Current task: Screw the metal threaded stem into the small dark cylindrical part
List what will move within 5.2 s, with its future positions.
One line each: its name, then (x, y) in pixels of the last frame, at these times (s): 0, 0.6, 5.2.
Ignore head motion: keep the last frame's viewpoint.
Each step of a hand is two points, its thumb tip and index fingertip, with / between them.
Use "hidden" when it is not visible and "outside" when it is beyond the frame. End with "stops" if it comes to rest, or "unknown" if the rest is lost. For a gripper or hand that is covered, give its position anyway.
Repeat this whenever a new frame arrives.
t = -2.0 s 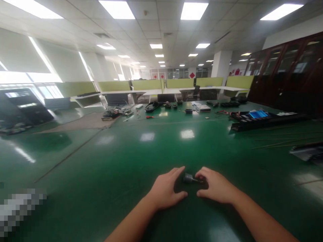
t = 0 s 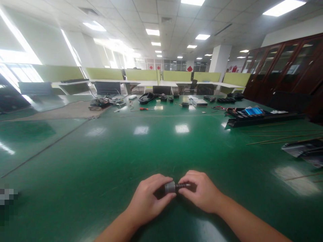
right hand: (181, 190)/(179, 189) (182, 189)/(181, 187) (175, 178)/(173, 195)

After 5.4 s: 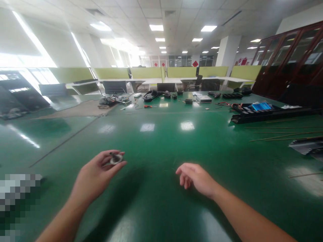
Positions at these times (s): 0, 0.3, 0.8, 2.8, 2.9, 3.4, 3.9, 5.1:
small dark cylindrical part with silver band: (115, 160) (168, 163) (167, 172) (169, 172) stops
metal threaded stem: (113, 155) (177, 157) (180, 171) (182, 171) stops
left hand: (137, 160)/(132, 153) (173, 167)/(175, 158) (170, 178)/(172, 170) (174, 177)/(175, 170) stops
right hand: (180, 168)/(177, 175) (183, 176)/(180, 162) (181, 182)/(177, 166) (191, 160)/(188, 149) (189, 168)/(183, 156) (182, 178)/(178, 171) (181, 177)/(177, 173) (180, 176)/(178, 173)

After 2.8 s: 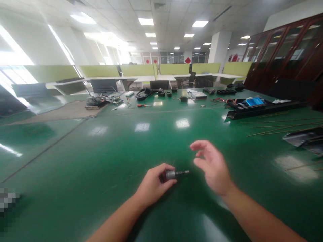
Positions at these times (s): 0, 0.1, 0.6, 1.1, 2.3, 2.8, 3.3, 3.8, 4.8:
right hand: (192, 162)/(188, 150) (190, 170)/(183, 157) (183, 181)/(178, 174) (181, 179)/(178, 176) (181, 178)/(179, 176) (180, 176)/(179, 175) (181, 176)/(180, 175) (182, 176)/(182, 175) (183, 174)/(183, 174)

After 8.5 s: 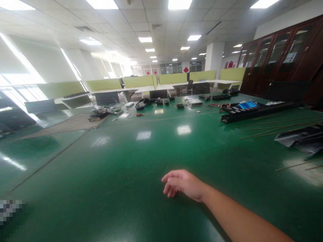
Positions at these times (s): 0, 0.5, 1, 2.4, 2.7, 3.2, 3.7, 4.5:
right hand: (166, 180)/(163, 183) (165, 183)/(162, 184) (171, 178)/(168, 173) (175, 188)/(169, 180) (174, 187)/(170, 182) (172, 185)/(171, 183) (173, 184)/(172, 182) (173, 182)/(173, 181)

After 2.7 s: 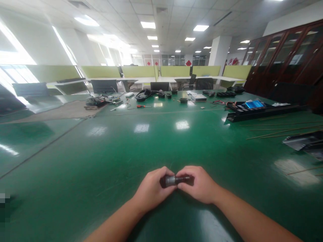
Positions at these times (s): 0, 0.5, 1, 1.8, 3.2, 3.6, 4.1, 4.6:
small dark cylindrical part with silver band: (169, 181) (170, 180) (170, 179) (169, 178) (168, 175) (167, 174) stops
metal threaded stem: (183, 179) (184, 179) (184, 178) (183, 177) (182, 174) (182, 173) stops
left hand: (174, 186)/(174, 180) (173, 184)/(174, 179) (174, 185)/(174, 177) (173, 184)/(173, 176) (171, 180)/(172, 171) (171, 179)/(171, 170) stops
right hand: (180, 186)/(176, 181) (179, 184)/(177, 182) (180, 183)/(178, 180) (180, 181)/(179, 179) (182, 177)/(181, 176) (183, 175)/(182, 175) stops

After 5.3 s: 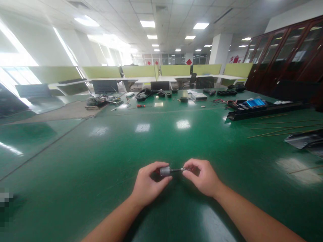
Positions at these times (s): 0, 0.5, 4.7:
right hand: (184, 172)/(184, 172) (185, 171)/(184, 172) (180, 187)/(175, 180)

